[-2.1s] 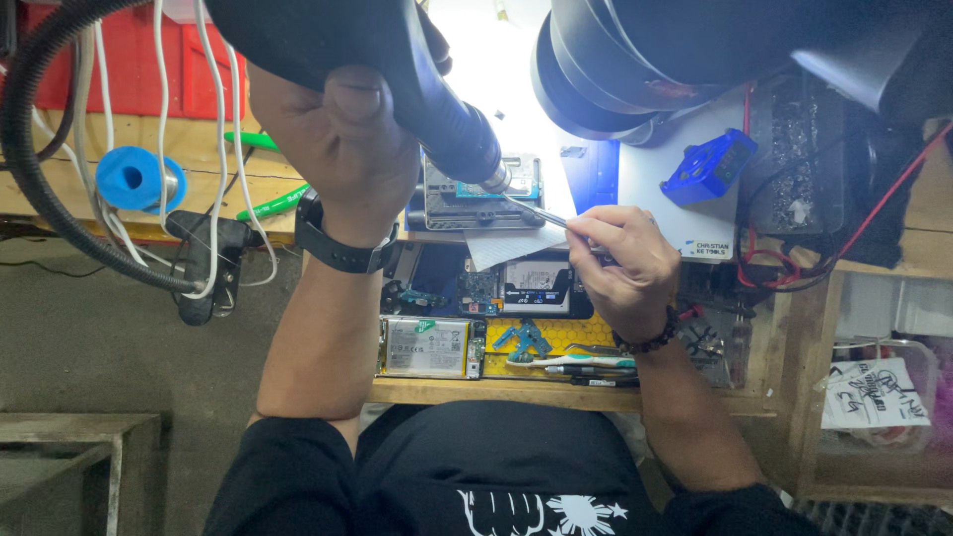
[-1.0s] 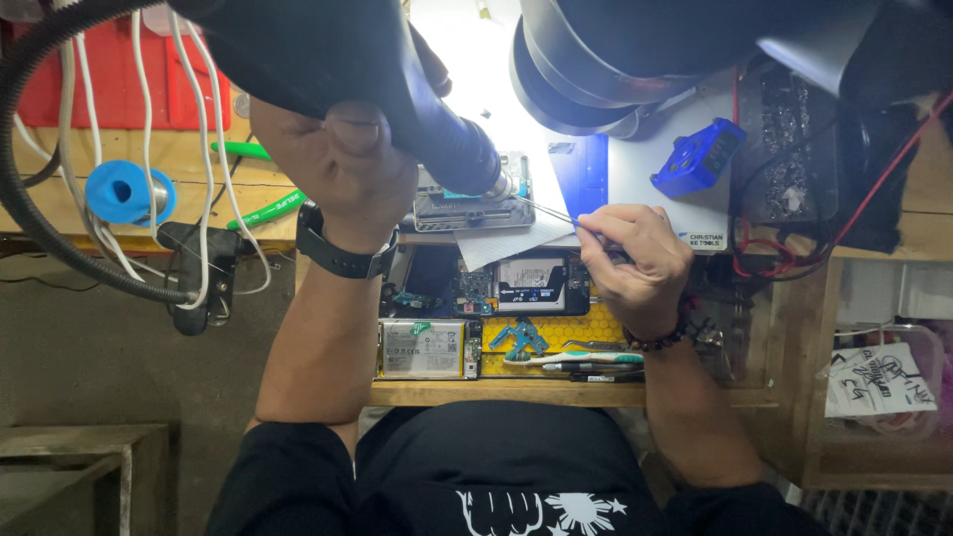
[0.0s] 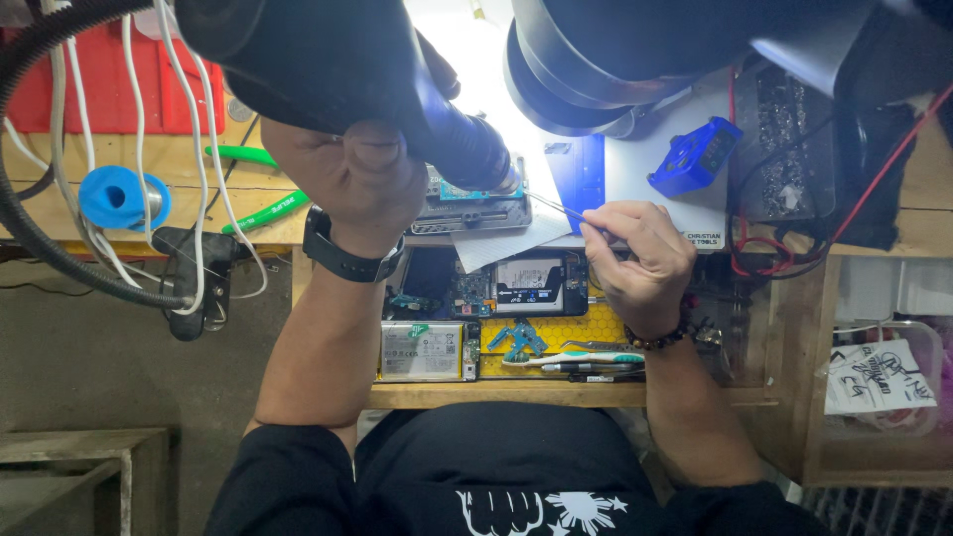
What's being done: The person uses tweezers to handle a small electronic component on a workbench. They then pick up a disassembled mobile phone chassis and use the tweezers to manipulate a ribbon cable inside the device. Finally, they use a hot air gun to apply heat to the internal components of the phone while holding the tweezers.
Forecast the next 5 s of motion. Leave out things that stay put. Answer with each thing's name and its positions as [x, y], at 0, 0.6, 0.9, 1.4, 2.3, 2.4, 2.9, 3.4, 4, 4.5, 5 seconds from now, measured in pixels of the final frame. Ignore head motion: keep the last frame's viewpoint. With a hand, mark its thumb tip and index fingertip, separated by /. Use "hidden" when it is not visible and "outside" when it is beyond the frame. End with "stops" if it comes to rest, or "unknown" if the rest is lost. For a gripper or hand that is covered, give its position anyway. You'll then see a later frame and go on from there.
black hot air gun: [380, 80] [379, 79] [359, 78] [361, 76] [368, 72] [381, 73] [352, 67] [352, 66] [358, 66] [363, 65] [387, 70]
left hand: [381, 155]/[410, 99] [384, 156]/[411, 90] [357, 149]/[396, 86] [350, 146]/[396, 82] [356, 142]/[393, 80] [372, 146]/[403, 83] [336, 139]/[374, 66] [338, 136]/[381, 67] [347, 135]/[386, 65] [354, 138]/[396, 72] [383, 151]/[410, 79]

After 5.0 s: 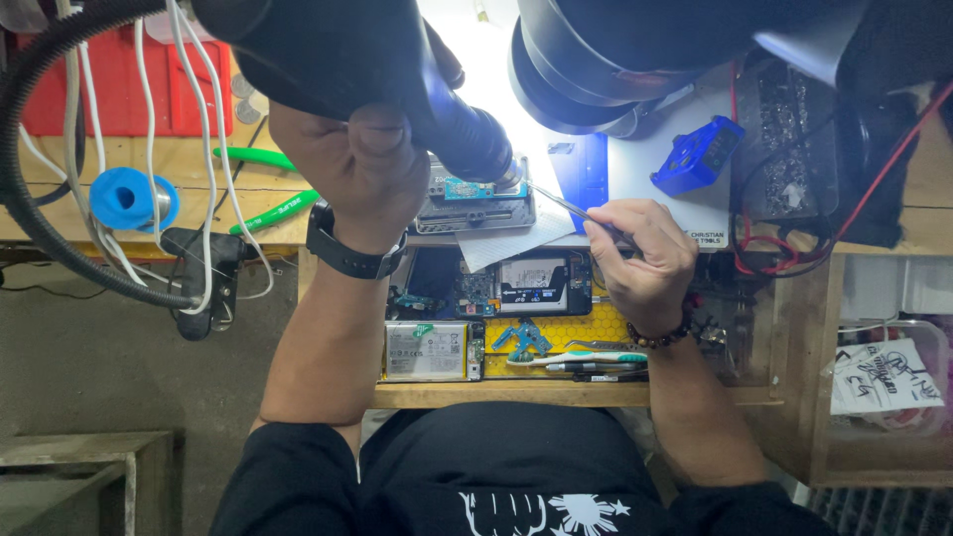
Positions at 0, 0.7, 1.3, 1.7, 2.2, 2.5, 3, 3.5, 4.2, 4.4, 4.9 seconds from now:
black hot air gun: [389, 69] [402, 72] [404, 73] [400, 72] [377, 63] [363, 62] [368, 63] [373, 65] [382, 67] [394, 72] [409, 79]
curved metal tweezers: [578, 210] [578, 216] [578, 215] [585, 211] [583, 209] [583, 211] [557, 217] [549, 224] [560, 224] [569, 224] [578, 222]
left hand: [385, 148]/[412, 78] [396, 148]/[407, 70] [401, 146]/[421, 87] [397, 149]/[415, 75] [368, 137]/[398, 75] [352, 127]/[387, 59] [354, 133]/[385, 63] [361, 135]/[385, 65] [368, 139]/[385, 60] [382, 145]/[399, 64] [404, 150]/[401, 65]
right hand: [590, 222]/[596, 213] [590, 226]/[594, 219] [591, 225]/[597, 218] [594, 220]/[601, 210] [595, 219]/[601, 210] [593, 219]/[600, 210] [568, 226]/[575, 217] [565, 236]/[570, 230] [577, 234]/[584, 228] [582, 233]/[589, 225] [592, 231]/[599, 223]

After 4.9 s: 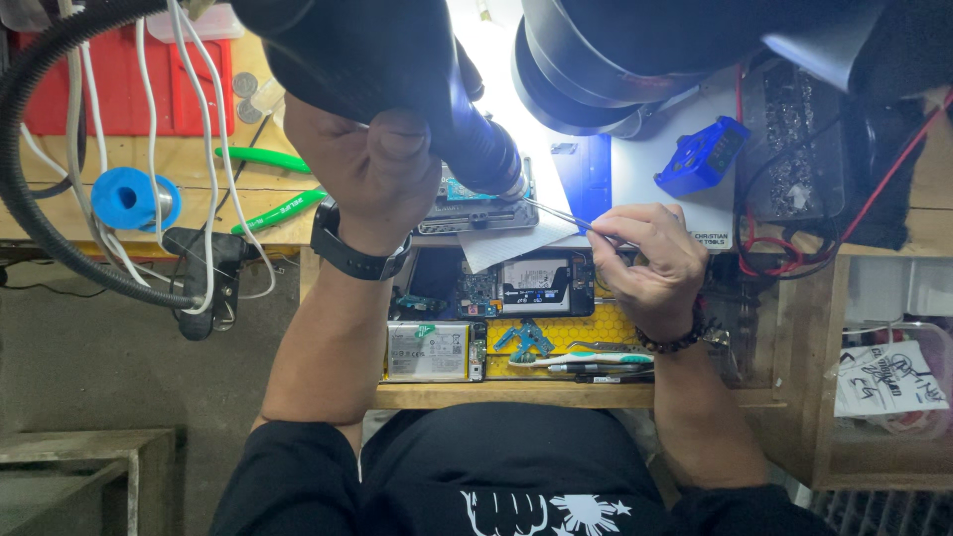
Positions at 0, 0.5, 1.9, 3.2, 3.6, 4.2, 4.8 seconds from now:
black hot air gun: [410, 77] [408, 74] [380, 62] [381, 70] [396, 77] [382, 78] [387, 74]
curved metal tweezers: [579, 222] [582, 219] [586, 208] [586, 192] stops
left hand: [405, 149]/[402, 64] [407, 146]/[413, 67] [372, 125]/[400, 62] [371, 140]/[391, 75] [394, 151]/[419, 91] [377, 148]/[404, 103] [388, 151]/[407, 88]
right hand: [594, 231]/[601, 223] [596, 230]/[602, 223] [605, 218]/[610, 210] [598, 203]/[618, 199] stops

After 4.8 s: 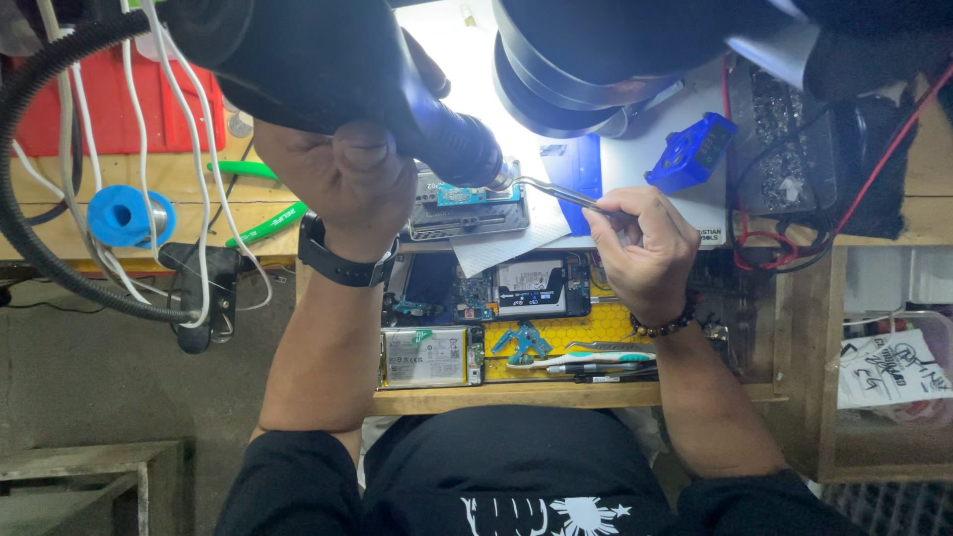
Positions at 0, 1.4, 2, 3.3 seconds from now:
left hand: [368, 159]/[389, 97] [377, 155]/[409, 101] [384, 160]/[406, 104] [355, 139]/[381, 78]

